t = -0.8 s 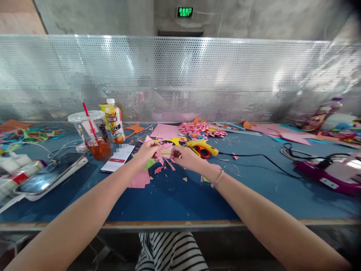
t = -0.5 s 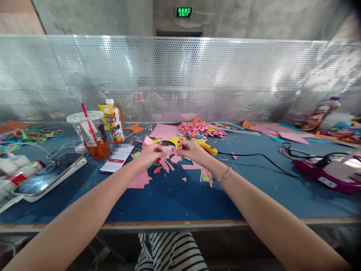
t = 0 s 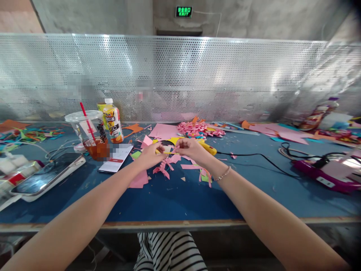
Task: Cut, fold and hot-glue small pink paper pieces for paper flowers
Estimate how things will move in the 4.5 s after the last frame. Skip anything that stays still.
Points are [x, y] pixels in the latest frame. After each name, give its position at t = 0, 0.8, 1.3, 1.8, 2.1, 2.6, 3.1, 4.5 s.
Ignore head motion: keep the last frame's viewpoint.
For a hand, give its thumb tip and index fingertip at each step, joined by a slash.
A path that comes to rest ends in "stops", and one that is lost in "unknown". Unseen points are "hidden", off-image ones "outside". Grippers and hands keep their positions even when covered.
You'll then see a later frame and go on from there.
yellow hot glue gun: [202, 145] [197, 144] [199, 131] [194, 131] [200, 125] [210, 120] [198, 125] [211, 119]
small pink paper piece: [168, 149] [167, 149] [163, 146] [162, 146] [158, 144] [160, 143] [159, 142] [151, 143]
left hand: [167, 155]/[164, 152] [166, 150]/[165, 151] [163, 146]/[162, 148] [163, 148]/[162, 149] [164, 147]/[160, 149] [165, 148]/[161, 147] [163, 147]/[160, 144] [155, 148]/[154, 150]
right hand: [174, 151]/[176, 149] [195, 149]/[199, 149] [197, 140]/[200, 137] [192, 139]/[197, 132] [198, 133]/[204, 127] [202, 128]/[206, 122] [193, 133]/[198, 126] [206, 125]/[212, 122]

